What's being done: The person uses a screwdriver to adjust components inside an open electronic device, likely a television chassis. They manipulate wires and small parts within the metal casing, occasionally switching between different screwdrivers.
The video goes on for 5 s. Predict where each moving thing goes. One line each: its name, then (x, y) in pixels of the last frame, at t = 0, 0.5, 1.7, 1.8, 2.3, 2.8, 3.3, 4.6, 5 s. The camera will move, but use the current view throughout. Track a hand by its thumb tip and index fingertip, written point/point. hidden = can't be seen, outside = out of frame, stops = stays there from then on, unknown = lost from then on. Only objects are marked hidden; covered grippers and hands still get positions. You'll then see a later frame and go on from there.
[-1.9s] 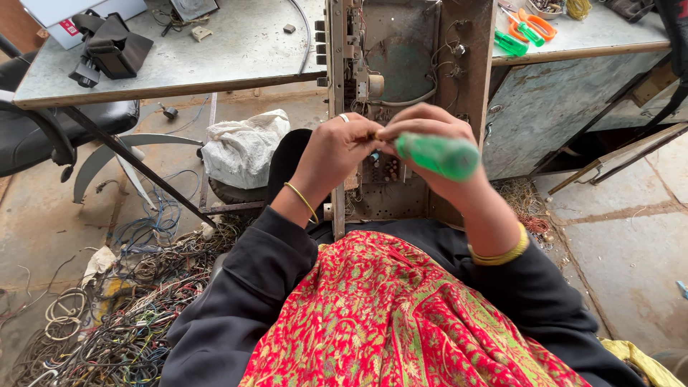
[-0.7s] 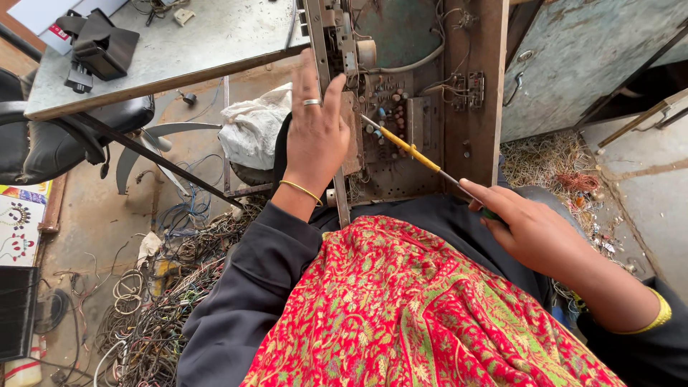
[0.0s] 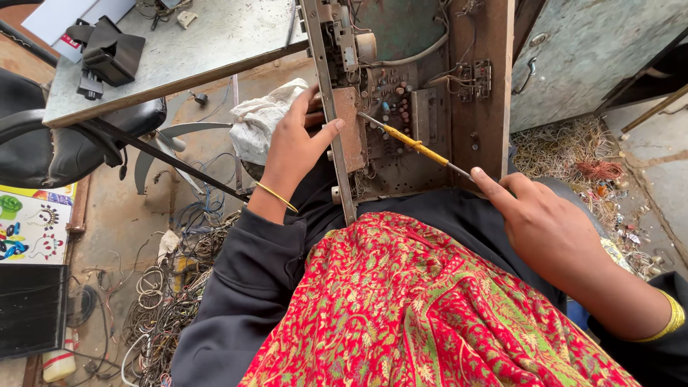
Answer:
open metal electronics chassis: (409, 75) (411, 76) (384, 63) (389, 64) (400, 69) (410, 85) (416, 95) (408, 76) (408, 76)
long green-handled screwdriver with yellow sleeve: (443, 162) (443, 161) (447, 166) (449, 167) (439, 170) (490, 161) (495, 149) (499, 156) (493, 166)
left hand: (340, 124)/(313, 80) (332, 113)/(326, 96) (375, 140)/(334, 84) (372, 145)/(336, 90) (368, 148)/(335, 93) (372, 152)/(347, 92) (370, 153)/(368, 149) (331, 145)/(322, 113) (330, 147)/(318, 115)
right hand: (509, 211)/(478, 169) (503, 215)/(478, 172) (479, 225)/(470, 179) (478, 224)/(471, 178) (458, 222)/(457, 183) (501, 215)/(509, 177) (517, 218)/(523, 180) (547, 198)/(536, 168) (536, 200)/(526, 165)

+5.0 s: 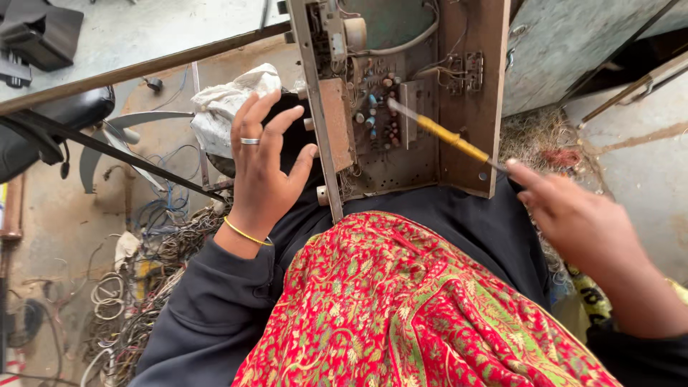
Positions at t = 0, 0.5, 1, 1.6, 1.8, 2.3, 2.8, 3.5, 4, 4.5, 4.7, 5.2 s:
long green-handled screwdriver with yellow sleeve: (480, 156) (485, 164) (451, 176) (503, 145) (531, 123) (551, 138) (555, 144) (513, 120) (528, 134) (517, 123) (511, 125) (498, 124)
left hand: (311, 141)/(296, 105) (387, 188)/(395, 167) (493, 268)/(542, 262) (479, 160)/(545, 110) (507, 132)/(577, 77) (524, 148)/(626, 96) (546, 160)/(630, 110) (513, 142)/(559, 92) (527, 153)/(592, 101) (519, 148)/(572, 95) (514, 147)/(565, 95) (512, 154)/(564, 95)
right hand: (523, 190)/(514, 154) (531, 225)/(516, 192) (506, 221)/(477, 206) (420, 132)/(398, 113) (409, 129)/(390, 108) (407, 124)/(388, 104) (403, 124)/(386, 104) (405, 112)/(388, 93) (401, 110)/(384, 93) stops

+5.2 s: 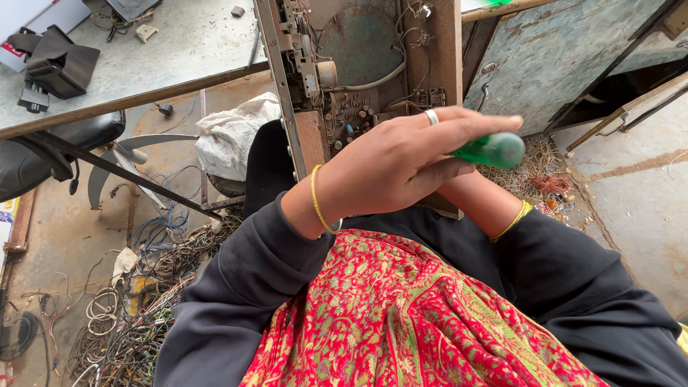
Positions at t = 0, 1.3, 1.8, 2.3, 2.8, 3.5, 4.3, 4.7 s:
long green-handled screwdriver with yellow sleeve: (468, 149) (432, 165) hidden hidden hidden hidden hidden hidden
left hand: (471, 174)/(503, 127) (433, 173)/(442, 136) (415, 182)/(421, 175) (412, 173)/(411, 152) (421, 158)/(416, 139) (410, 158)/(412, 144) (411, 166)/(419, 142) (412, 161)/(413, 148)
right hand: (391, 134)/(375, 121) (434, 166)/(416, 156) (406, 151)/(388, 146) (404, 165)/(392, 167) (400, 155)/(391, 141) (409, 150)/(402, 152) (405, 172)/(406, 173) (420, 137)/(413, 145)

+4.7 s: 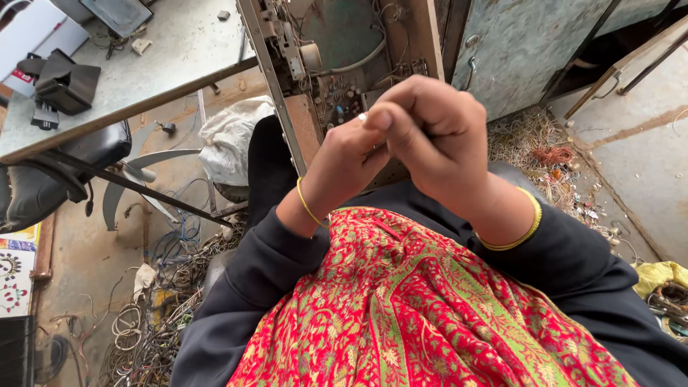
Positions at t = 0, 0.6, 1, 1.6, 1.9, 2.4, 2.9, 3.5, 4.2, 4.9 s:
long green-handled screwdriver with yellow sleeve: hidden hidden hidden (398, 109) (391, 115) (380, 124) hidden hidden hidden hidden
left hand: (392, 144)/(391, 131) (393, 121)/(395, 101) (396, 119)/(397, 96) (380, 128)/(379, 118) (384, 131)/(377, 117) (383, 134)/(381, 118) (394, 151)/(391, 131) (391, 141)/(390, 125) (394, 136)/(399, 120) (398, 155)/(399, 133)
right hand: (383, 113)/(380, 123) (382, 89)/(384, 104) (388, 107)/(395, 110) (359, 82)/(361, 91) (359, 133)/(370, 133) (334, 115)/(342, 118) (380, 172)/(388, 171) (364, 174)/(370, 170) (392, 79)/(391, 91) (378, 164)/(383, 166)

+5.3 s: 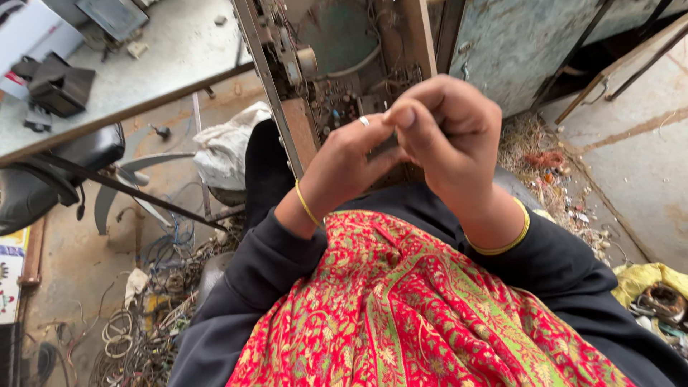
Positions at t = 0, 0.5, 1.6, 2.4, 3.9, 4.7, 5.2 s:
long green-handled screwdriver with yellow sleeve: hidden (406, 140) (404, 145) hidden (355, 165) (372, 161) (387, 146)
left hand: (403, 156)/(404, 124) (392, 144)/(398, 130) (388, 147)/(394, 135) (381, 172)/(381, 146) (396, 194)/(394, 161) (378, 170)/(377, 145) (378, 164)/(369, 124)
right hand: (408, 110)/(403, 122) (446, 106)/(432, 121) (438, 111)/(426, 123) (390, 141)/(383, 136) (368, 233)/(361, 228) (364, 196)/(381, 151) (420, 143)/(427, 116)

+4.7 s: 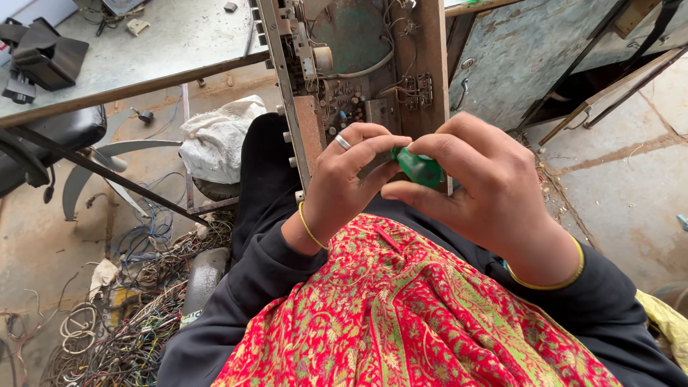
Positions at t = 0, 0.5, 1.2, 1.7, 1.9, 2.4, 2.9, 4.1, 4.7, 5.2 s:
open metal electronics chassis: (360, 80) (360, 80) (360, 80) (354, 80) (355, 69) (356, 106) (366, 154) (372, 85) stops
long green-handled screwdriver with yellow sleeve: (400, 156) (428, 142) (478, 85) outside outside outside stops
yellow-sleeved screwdriver shaft: hidden hidden hidden hidden hidden outside outside (338, 84) (360, 212) (402, 134)
detachable green screwdriver handle: hidden hidden hidden hidden hidden hidden hidden (183, 79) outside (226, 106)
left hand: (397, 165)/(402, 139) (395, 158)/(392, 115) (310, 116)/(313, 110) (307, 97)/(251, 44) (308, 98)/(259, 48) (299, 172)/(271, 154) (262, 207)/(265, 208) (119, 85)/(134, 51) outside (270, 99)/(283, 74)
right hand: (387, 192)/(412, 146) (457, 142)/(470, 115) (676, 74)/(650, 71) outside outside outside outside (466, 96)/(467, 90) (407, 234)/(405, 239) (442, 178)/(432, 188)

